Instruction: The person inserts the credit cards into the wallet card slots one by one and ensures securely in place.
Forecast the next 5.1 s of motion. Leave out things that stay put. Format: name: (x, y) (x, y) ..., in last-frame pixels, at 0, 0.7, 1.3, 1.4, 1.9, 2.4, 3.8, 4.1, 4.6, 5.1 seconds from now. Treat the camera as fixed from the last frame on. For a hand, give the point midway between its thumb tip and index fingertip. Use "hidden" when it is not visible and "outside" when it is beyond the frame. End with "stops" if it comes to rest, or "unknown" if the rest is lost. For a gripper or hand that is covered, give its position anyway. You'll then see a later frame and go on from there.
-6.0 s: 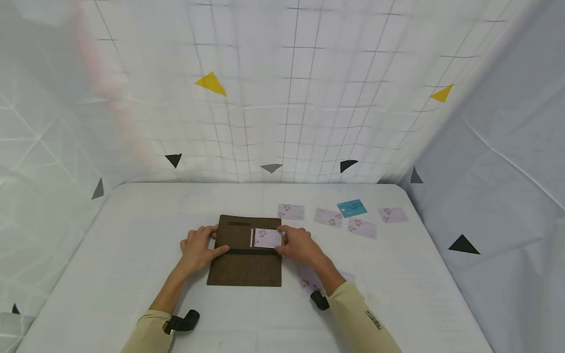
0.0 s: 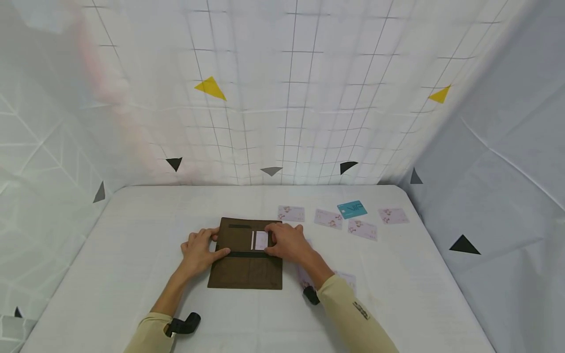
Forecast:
right hand: (271, 240) (270, 240) (274, 240) (274, 240) (273, 240) (268, 239) (266, 239) (274, 236) (300, 240) (314, 251)

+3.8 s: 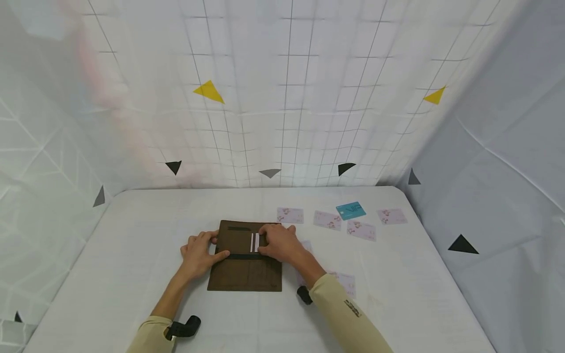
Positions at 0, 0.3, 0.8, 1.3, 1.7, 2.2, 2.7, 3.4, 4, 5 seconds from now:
right hand: (265, 240) (273, 238) (299, 242) (313, 252) (313, 251) (315, 252) (315, 252) (313, 252) (311, 251) (312, 245)

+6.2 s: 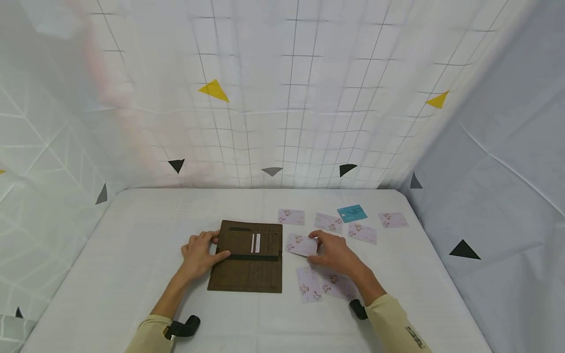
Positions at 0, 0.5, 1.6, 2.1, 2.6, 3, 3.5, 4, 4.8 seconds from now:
pale pink floral card: (302, 245) (300, 243) (278, 240) (274, 238) (274, 238) (275, 236) (273, 239) stops
right hand: (314, 248) (312, 246) (291, 241) (286, 240) stops

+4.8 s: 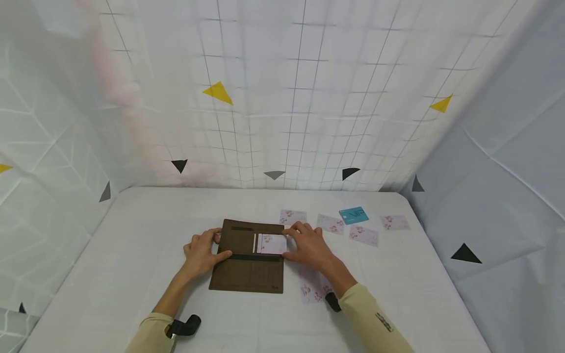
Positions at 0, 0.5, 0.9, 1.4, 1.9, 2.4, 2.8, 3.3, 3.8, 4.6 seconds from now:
right hand: (288, 244) (291, 246) (289, 245) (286, 244) (285, 244) (283, 244) (280, 244) (278, 243) (275, 243) (274, 244)

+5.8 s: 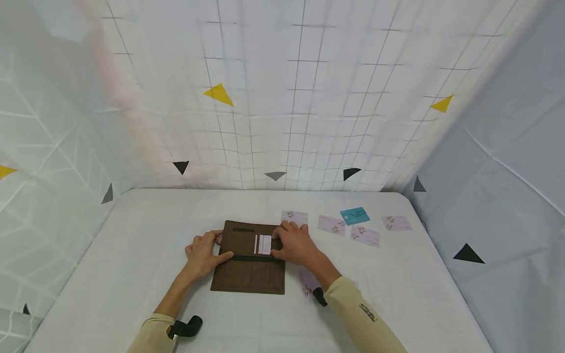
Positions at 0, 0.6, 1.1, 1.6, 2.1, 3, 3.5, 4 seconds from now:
right hand: (278, 246) (273, 247) (276, 245) (276, 245) (272, 245) (271, 245) (275, 244) (293, 245)

